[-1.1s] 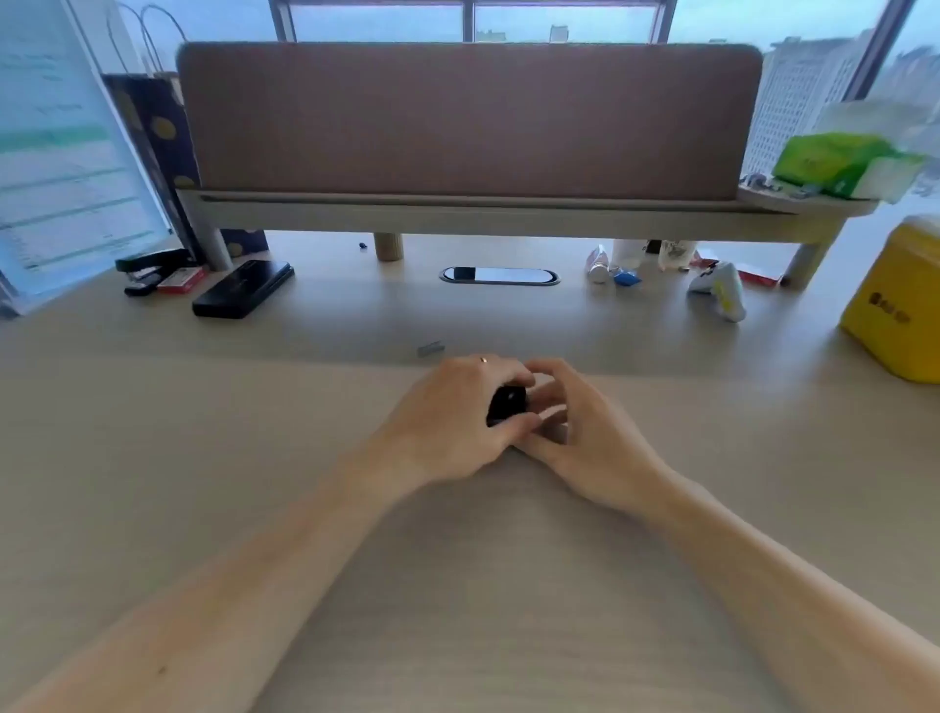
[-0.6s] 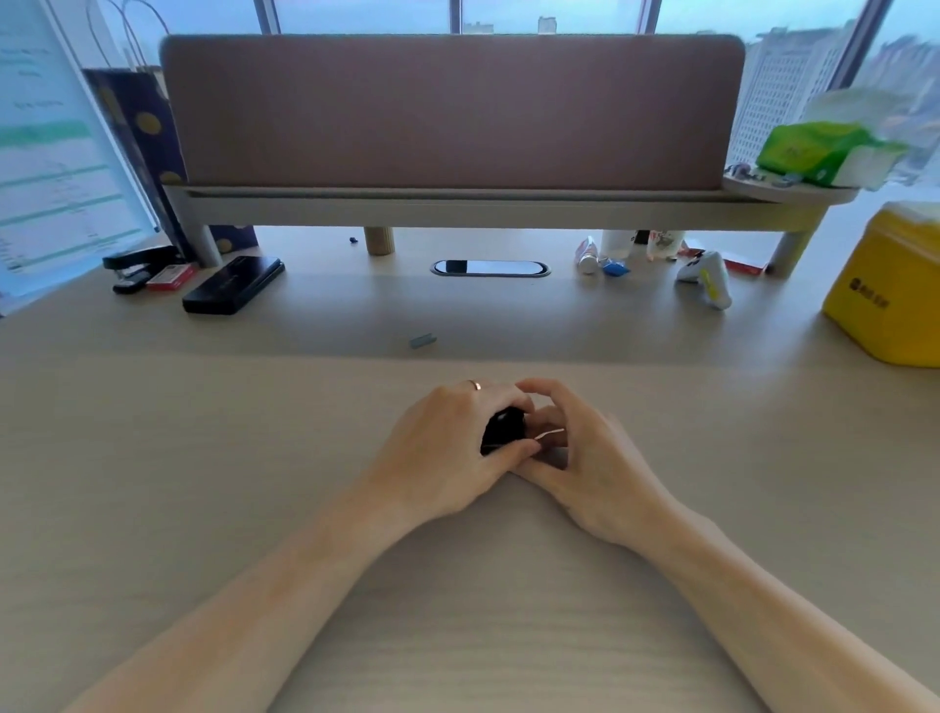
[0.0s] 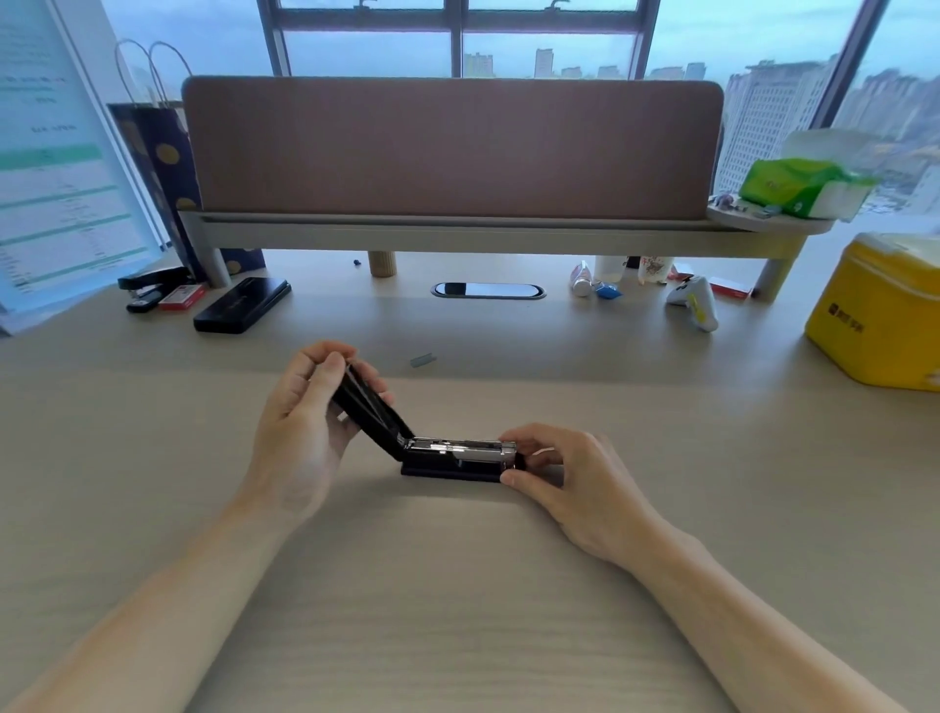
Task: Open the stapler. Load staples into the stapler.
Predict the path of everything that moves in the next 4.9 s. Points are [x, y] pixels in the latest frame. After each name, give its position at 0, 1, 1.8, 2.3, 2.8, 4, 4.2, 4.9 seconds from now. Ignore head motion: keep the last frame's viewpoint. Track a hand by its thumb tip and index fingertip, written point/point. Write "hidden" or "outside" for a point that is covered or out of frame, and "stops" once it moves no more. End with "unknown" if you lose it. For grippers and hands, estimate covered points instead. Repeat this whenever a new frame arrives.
black stapler: [445, 456] [440, 456] [449, 458] [449, 458] [449, 458] [457, 466] stops
strip of silver staples: [423, 359] [423, 359] [430, 356] [482, 376] [480, 391] [484, 442] [490, 444] [492, 443]
left hand: [335, 363]/[354, 360] [398, 464]/[414, 439] [419, 356]/[421, 348] [467, 385]/[475, 366] [472, 375]/[472, 369] [475, 446]/[475, 441] stops
right hand: [506, 475]/[498, 447] [510, 473]/[500, 450] [529, 390]/[517, 396] [503, 363]/[494, 381] [497, 386]/[492, 397] [517, 460]/[505, 453] [519, 460]/[511, 450] [522, 457]/[517, 452]

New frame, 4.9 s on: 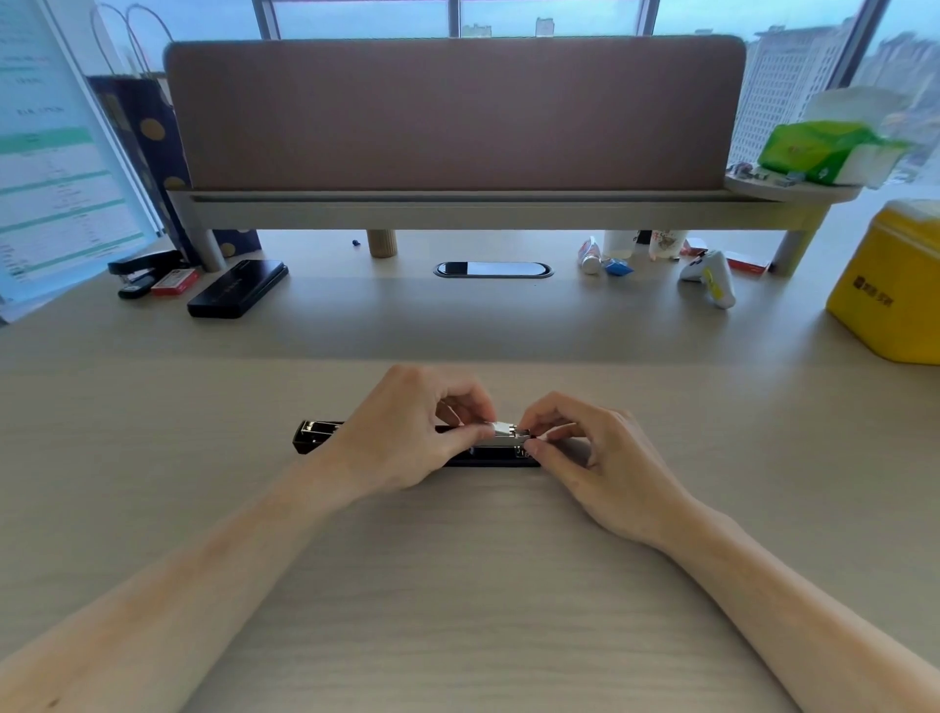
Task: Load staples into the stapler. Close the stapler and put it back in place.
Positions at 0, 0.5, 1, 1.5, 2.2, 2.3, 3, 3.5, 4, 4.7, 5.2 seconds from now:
black stapler: [470, 454] [471, 453] [472, 453] [451, 444] [477, 435] [482, 436] [512, 436] [514, 437] [481, 436] [425, 327] [427, 284]
left hand: [491, 432]/[489, 427] [473, 431]/[470, 419] [482, 444]/[474, 434] [379, 459]/[398, 433] [492, 434]/[492, 401] [499, 442]/[501, 417] [522, 375]/[480, 435] [527, 377]/[483, 437] [457, 452]/[442, 424] [412, 345]/[392, 332] [420, 294]/[404, 283]
right hand: [534, 443]/[529, 438] [535, 444]/[528, 438] [532, 447]/[530, 440] [529, 443]/[522, 437] [523, 443]/[537, 402] [523, 443]/[538, 396] [518, 464]/[532, 391] [520, 462]/[531, 392] [495, 474]/[524, 379] [476, 417]/[499, 351] [452, 383]/[472, 328]

